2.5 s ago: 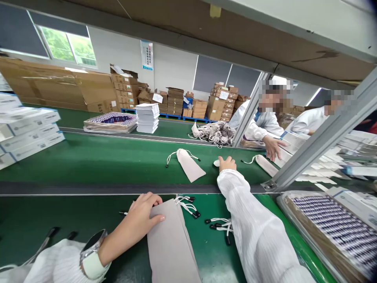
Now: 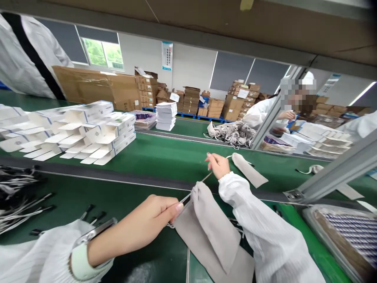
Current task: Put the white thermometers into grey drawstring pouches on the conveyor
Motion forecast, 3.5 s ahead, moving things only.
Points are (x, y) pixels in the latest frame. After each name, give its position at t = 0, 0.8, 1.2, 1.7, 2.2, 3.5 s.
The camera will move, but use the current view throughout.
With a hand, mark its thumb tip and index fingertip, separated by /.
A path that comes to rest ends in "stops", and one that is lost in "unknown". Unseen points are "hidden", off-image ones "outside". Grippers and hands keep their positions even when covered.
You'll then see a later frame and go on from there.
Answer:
grey drawstring pouch: (213, 224) (215, 184) (216, 175) (229, 176) stops
stack of empty grey pouches: hidden hidden outside outside hidden (150, 264)
left hand: (185, 205)/(172, 225) (161, 190)/(166, 182) outside unknown

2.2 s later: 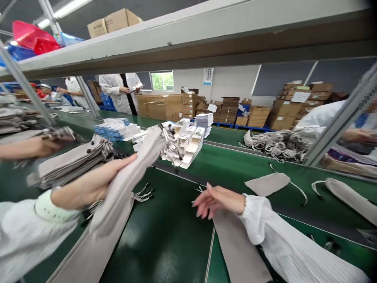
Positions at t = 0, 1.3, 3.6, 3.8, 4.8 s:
stack of empty grey pouches: (127, 185) (184, 221) (177, 234) (177, 234) (170, 226)
stack of empty grey pouches: hidden hidden hidden (253, 203) (238, 235)
left hand: (145, 160)/(150, 168) (180, 239)/(165, 246) (168, 228)/(185, 218) (206, 216)/(218, 202) (184, 194)/(179, 190)
right hand: (207, 185)/(198, 206) (197, 204)/(189, 189) unknown

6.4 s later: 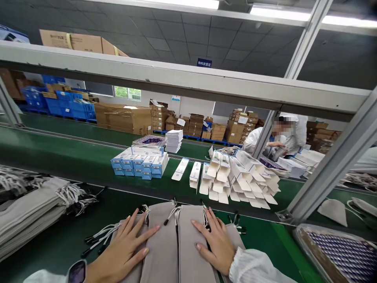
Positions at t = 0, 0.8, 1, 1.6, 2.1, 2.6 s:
stack of empty grey pouches: (161, 244) (161, 220) stops
stack of empty grey pouches: (191, 244) (198, 256) (197, 254) (202, 267) stops
thin stack of empty grey pouches: (125, 252) (129, 232) stops
stack of empty grey pouches: (232, 245) (232, 264) (237, 263) stops
left hand: (150, 248)/(157, 225) outside/(226, 254) outside/(228, 264) unknown
right hand: (199, 247)/(194, 222) (212, 205)/(212, 198) (217, 195)/(212, 194) (203, 189)/(199, 194) (220, 156)/(214, 158) (238, 163)/(230, 162)

